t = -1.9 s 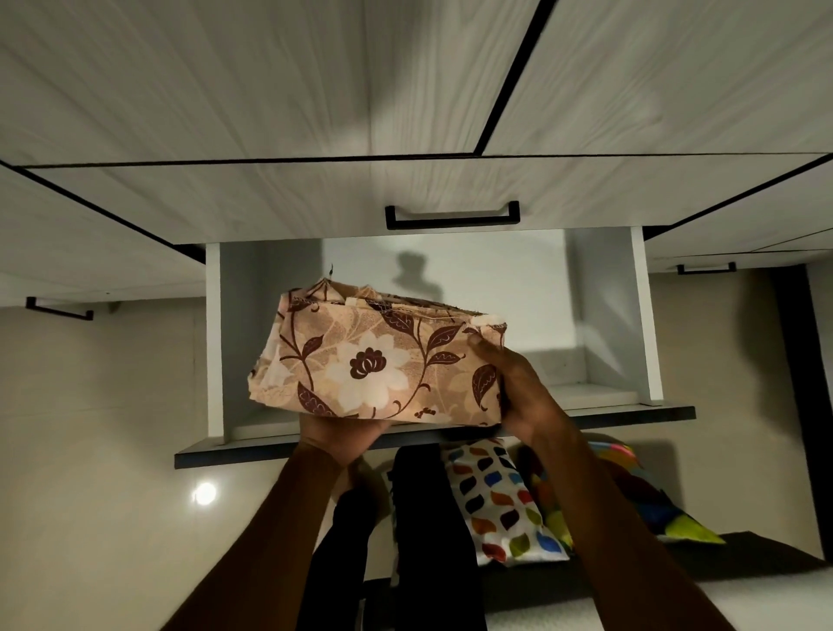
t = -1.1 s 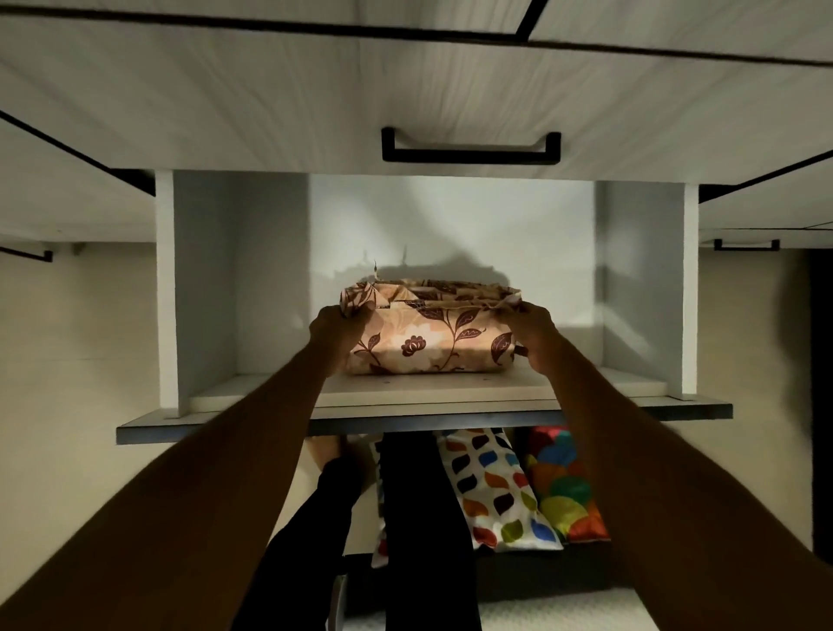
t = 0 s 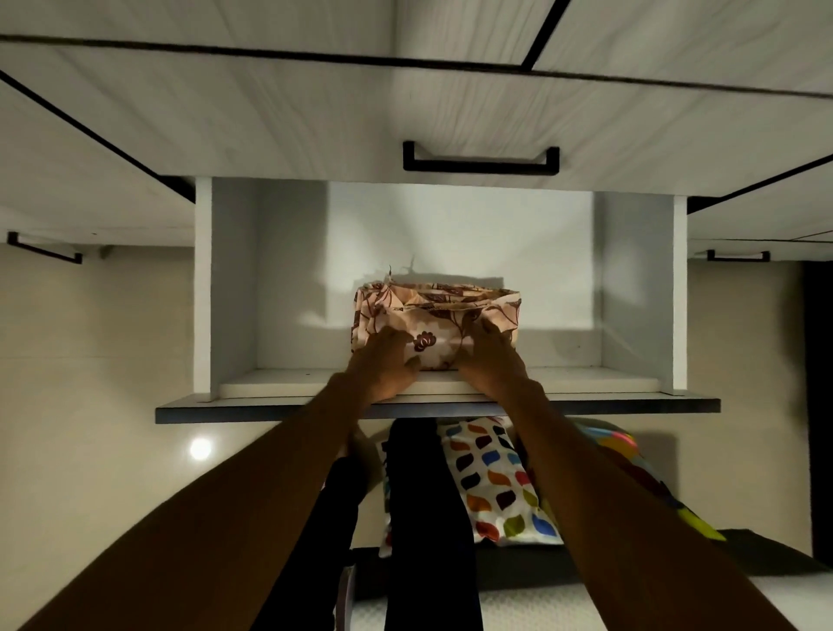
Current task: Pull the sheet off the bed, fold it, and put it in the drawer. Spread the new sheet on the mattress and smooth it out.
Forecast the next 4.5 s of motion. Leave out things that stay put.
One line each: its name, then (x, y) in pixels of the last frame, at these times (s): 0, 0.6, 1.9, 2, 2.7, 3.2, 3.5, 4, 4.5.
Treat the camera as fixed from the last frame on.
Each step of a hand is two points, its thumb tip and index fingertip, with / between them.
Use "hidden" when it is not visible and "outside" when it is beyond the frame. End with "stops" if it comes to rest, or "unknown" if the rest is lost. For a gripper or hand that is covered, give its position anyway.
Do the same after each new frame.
wood-grain drawer with black handle: (439, 401) (439, 398) (435, 205) (435, 203) (480, 210) stops
left hand: (419, 360)/(413, 334) (367, 429)/(369, 404) (316, 200)/(345, 187) (315, 197)/(344, 185) (430, 250)/(425, 268) (548, 319)/(540, 272) (532, 427)/(569, 339) outside unknown
right hand: (455, 354)/(462, 319) (500, 424)/(502, 398) (566, 187)/(503, 181) (568, 184)/(505, 178) (523, 247)/(505, 254) (713, 366)/(725, 329) outside/(712, 580) outside unknown

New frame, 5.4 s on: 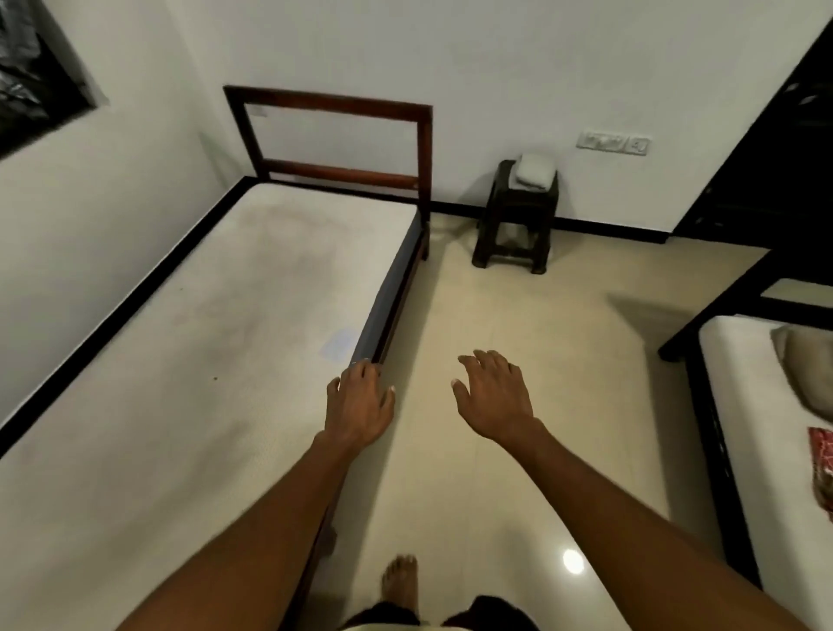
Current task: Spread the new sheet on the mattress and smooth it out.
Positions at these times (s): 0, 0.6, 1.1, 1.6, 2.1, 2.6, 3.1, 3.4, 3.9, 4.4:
plain white sheet: (534, 172) (534, 172) (534, 172) (534, 172) (534, 172) (531, 169) (522, 133) (488, 108) (454, 113) (408, 109)
left hand: (388, 387)/(376, 371) (507, 220)/(498, 214) (512, 157)/(503, 154) (516, 125)/(509, 124) (513, 141)/(505, 143) (503, 160)/(496, 164) (513, 113)/(504, 128) (496, 73)/(480, 94) (443, 100)/(432, 110) (393, 117)/(397, 142)
right hand: (457, 380)/(465, 359) (568, 219)/(575, 214) (557, 151)/(560, 149) (542, 128)/(545, 126) (532, 160)/(532, 153) (530, 184)/(526, 169) (526, 127)/(526, 125) (499, 96)/(496, 102) (459, 86)/(453, 91) (403, 82)/(396, 81)

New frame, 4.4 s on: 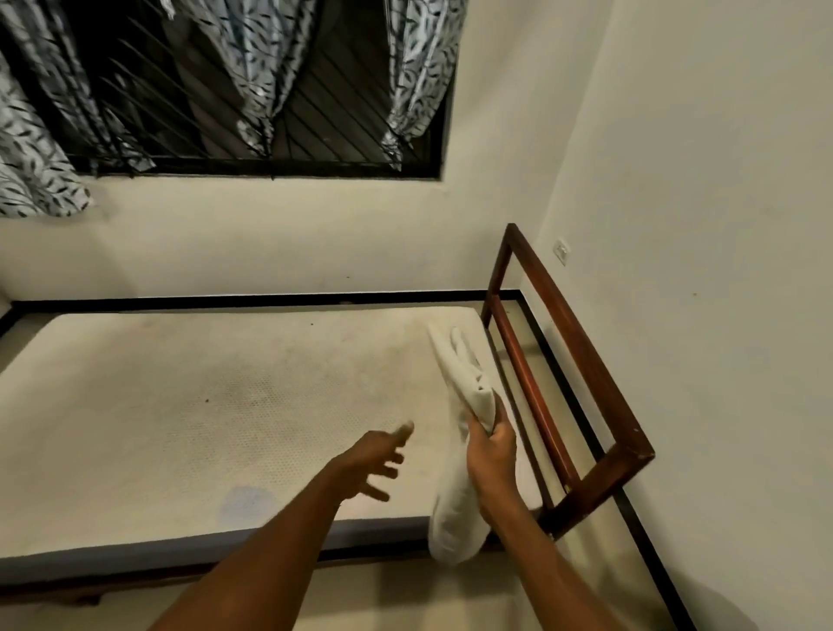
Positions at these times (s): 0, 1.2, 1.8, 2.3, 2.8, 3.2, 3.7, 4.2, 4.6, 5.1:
plain white sheet: (465, 442) (330, 343) (292, 294) (289, 279) (302, 302) (316, 304) (317, 301) (317, 319) (309, 323) (298, 311)
left hand: (416, 428)/(407, 454) (326, 312)/(335, 312) (263, 223)/(270, 228) (280, 238)/(290, 238) (269, 273)/(294, 275) (300, 244)/(308, 235) (319, 239)/(329, 263) (291, 265)/(308, 277) (287, 266)/(301, 275) (265, 242)/(277, 255)
right hand: (468, 411)/(476, 396) (345, 306)/(338, 325) (357, 356)/(362, 365) (316, 244)/(307, 264) (342, 236)/(322, 264) (322, 255)/(328, 266) (310, 268)/(307, 265) (326, 281)/(322, 288) (315, 282)/(321, 284) (321, 295)/(329, 301)

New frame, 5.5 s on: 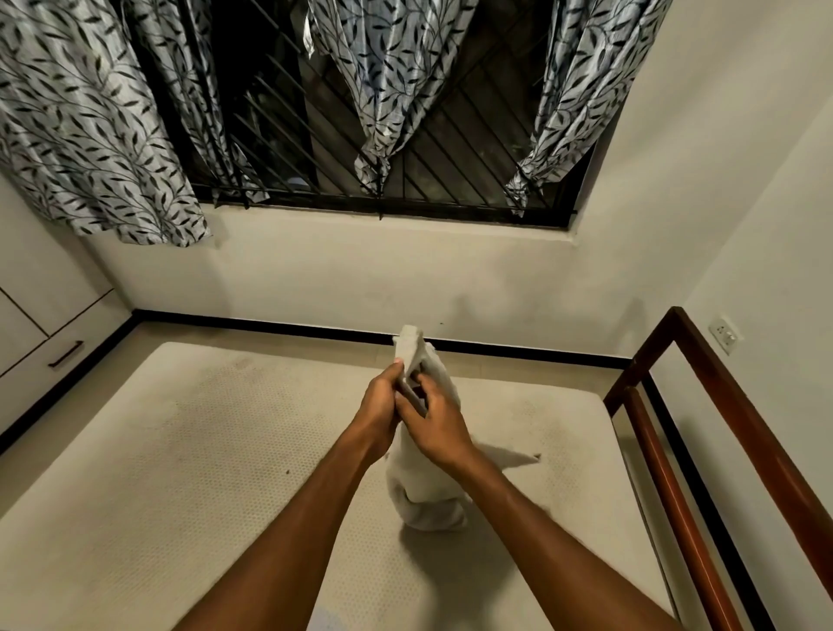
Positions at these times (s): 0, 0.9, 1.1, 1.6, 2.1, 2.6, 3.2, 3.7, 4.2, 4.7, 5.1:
plain white sheet: (422, 468) (427, 475) (436, 474) (446, 455) (424, 457) (395, 423) (366, 442) (425, 440) (401, 456) (384, 495) (376, 499)
left hand: (400, 369)/(423, 377) (400, 393)/(413, 394) (425, 383)/(426, 390) (346, 354)/(352, 363) (236, 308)/(235, 307) (366, 410)/(371, 415) (454, 408)/(456, 397) (410, 367)/(421, 367) (380, 401)/(368, 416) (374, 396)/(388, 401) (368, 418)/(379, 413)
right hand: (396, 392)/(400, 377) (446, 386)/(429, 404) (423, 390)/(427, 388) (497, 404)/(503, 394) (618, 328)/(618, 343) (563, 364)/(567, 359) (472, 402)/(472, 397) (460, 407)/(469, 394) (409, 392)/(406, 377) (378, 409)/(359, 398) (367, 378)/(371, 384)

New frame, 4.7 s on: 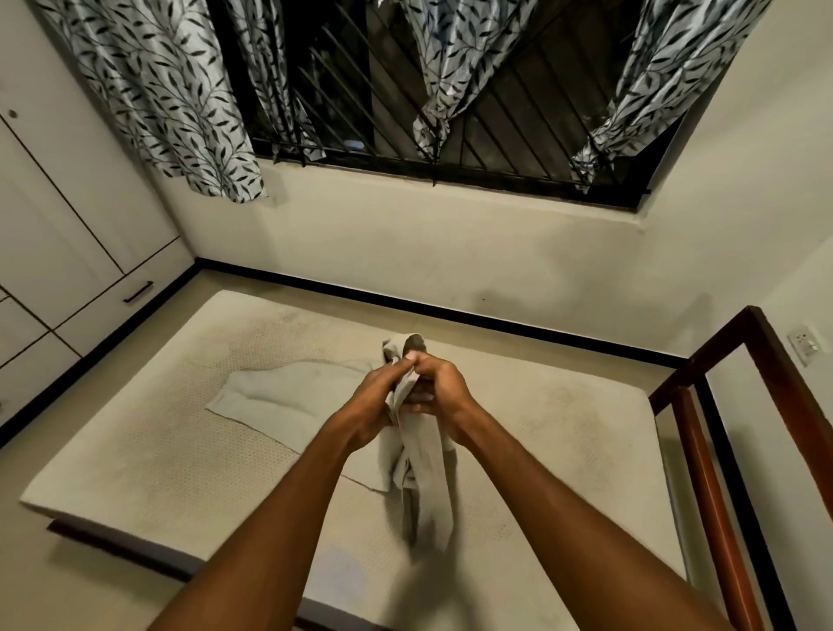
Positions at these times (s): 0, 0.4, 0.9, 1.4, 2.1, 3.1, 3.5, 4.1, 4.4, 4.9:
plain white sheet: (414, 455) (406, 459) (406, 461) (404, 446) (418, 448) (408, 402) (386, 367) (413, 337) (440, 300) (468, 243)
left hand: (413, 360)/(427, 366) (405, 381)/(417, 377) (396, 351)/(405, 356) (415, 374)/(426, 346) (442, 359)/(444, 352) (396, 323)/(397, 293) (320, 262)/(332, 251) (284, 242)/(287, 244) (281, 172)/(286, 180) (307, 3)/outside
right hand: (417, 373)/(399, 360) (409, 341)/(411, 348) (389, 397)/(435, 362) (423, 378)/(428, 364) (449, 369)/(450, 365) (520, 363)/(507, 353) (503, 332)/(512, 310) (634, 241)/(626, 226) (683, 211)/(687, 219) (788, 53)/(766, 50)

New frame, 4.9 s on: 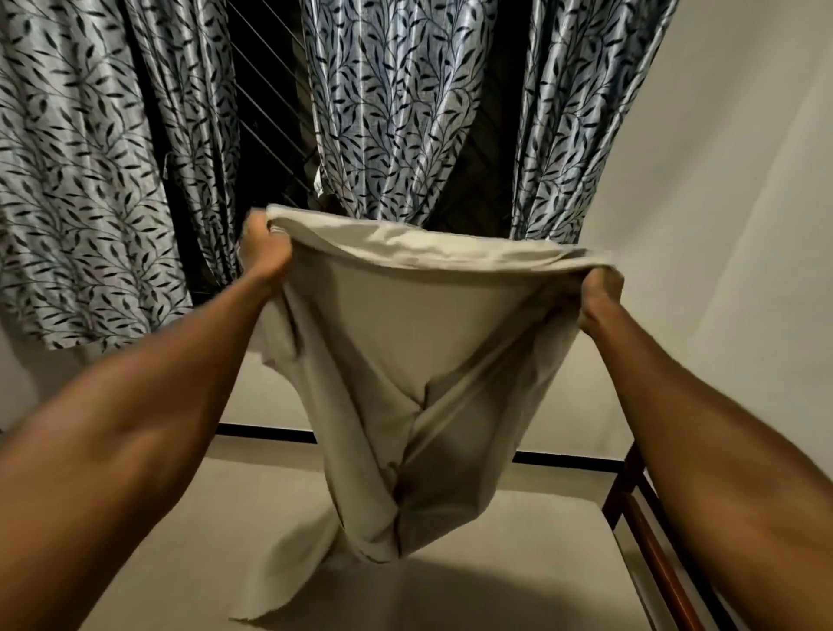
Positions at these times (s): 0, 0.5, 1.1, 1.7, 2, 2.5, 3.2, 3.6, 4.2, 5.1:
plain white sheet: (410, 390) (447, 384) (458, 426) (463, 443) (467, 435) (472, 324) (480, 334) (486, 392) (505, 392) (446, 448)
left hand: (269, 223)/(268, 213) (289, 241)/(293, 234) (339, 290)/(341, 292) (318, 334)/(329, 336) (347, 298)/(355, 308) (311, 123)/(327, 133) (351, 151)/(336, 141) (358, 230)/(348, 236) (376, 266)/(370, 264) (299, 382)/(296, 385)
right hand: (600, 252)/(588, 248) (624, 226)/(605, 225) (638, 288)/(613, 286) (627, 331)/(621, 330) (616, 346)/(615, 355) (670, 159)/(673, 155) (702, 149)/(691, 134) (661, 269)/(656, 264) (621, 282)/(620, 266) (622, 426)/(616, 395)

